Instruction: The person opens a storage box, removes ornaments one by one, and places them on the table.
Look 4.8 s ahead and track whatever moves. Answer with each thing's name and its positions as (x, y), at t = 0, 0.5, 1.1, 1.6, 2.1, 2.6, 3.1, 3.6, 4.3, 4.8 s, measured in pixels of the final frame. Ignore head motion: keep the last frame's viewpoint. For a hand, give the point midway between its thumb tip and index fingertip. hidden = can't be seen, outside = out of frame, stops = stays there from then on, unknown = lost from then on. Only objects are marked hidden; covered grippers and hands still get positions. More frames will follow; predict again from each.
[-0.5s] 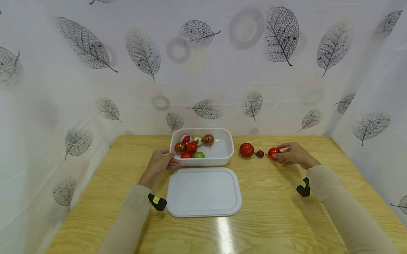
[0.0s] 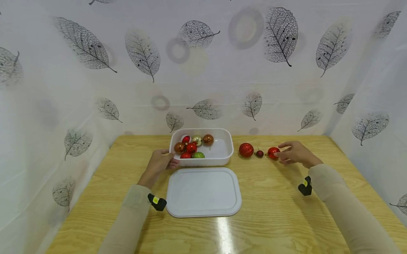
right hand: (278, 150) (279, 144) (264, 133) (241, 133) (216, 140) (207, 148) (200, 153) (198, 155) stops

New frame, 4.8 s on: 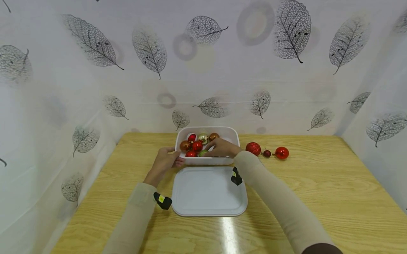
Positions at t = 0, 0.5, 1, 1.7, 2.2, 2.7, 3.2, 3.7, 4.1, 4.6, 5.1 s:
green glitter ball ornament: (203, 154) (212, 148) (221, 140) (250, 132) (274, 134) (292, 142) (298, 151) (297, 157) stops
right hand: (203, 154) (210, 146) (220, 138) (250, 129) (274, 132) (293, 140) (300, 148) (300, 153) (299, 153) (299, 153) (302, 151)

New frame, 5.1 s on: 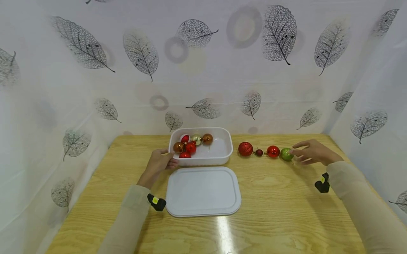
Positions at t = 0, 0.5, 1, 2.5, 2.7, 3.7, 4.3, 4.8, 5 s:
right hand: (292, 149) (291, 140) (273, 132) (212, 143) (211, 143) (206, 139) stops

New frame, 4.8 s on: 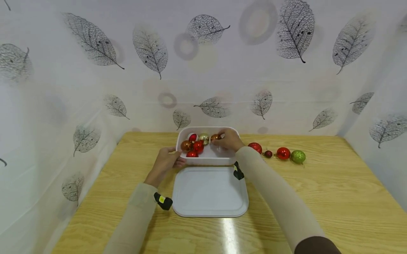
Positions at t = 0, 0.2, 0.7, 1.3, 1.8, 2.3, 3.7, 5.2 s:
shiny copper ball ornament: (215, 139) (216, 138) (222, 133) (235, 126) (257, 123) (268, 134) (255, 166) (252, 165)
right hand: (214, 140) (214, 139) (220, 133) (234, 125) (256, 121) (267, 133) (254, 165) (258, 152)

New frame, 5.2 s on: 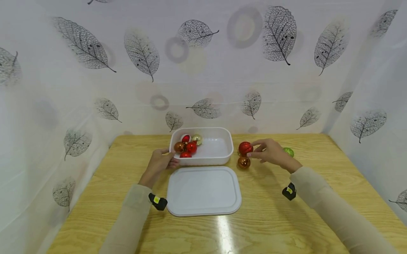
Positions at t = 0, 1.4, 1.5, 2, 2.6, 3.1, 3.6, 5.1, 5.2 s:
shiny red ball ornament: (185, 155) (185, 155) (185, 155) (185, 155) (183, 155) (180, 154) (180, 154) (200, 142) (203, 141)
right hand: (249, 150) (204, 144) (201, 145) (191, 153) (184, 156) (180, 157) (180, 158) (198, 141) (202, 140)

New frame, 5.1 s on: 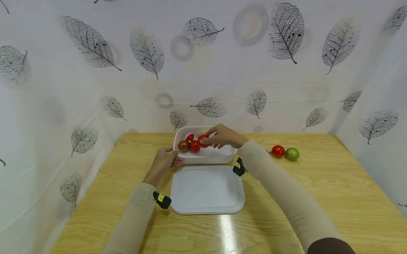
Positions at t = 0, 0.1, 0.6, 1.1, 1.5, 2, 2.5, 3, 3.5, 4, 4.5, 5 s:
shiny red ball ornament: (203, 140) (207, 140) (225, 137) (241, 137) (254, 141) (262, 151) (263, 158) (263, 163) (262, 162) stops
right hand: (202, 140) (206, 139) (224, 136) (241, 135) (253, 139) (262, 150) (263, 157) (262, 161) (262, 161) (266, 156) (260, 146) (239, 139)

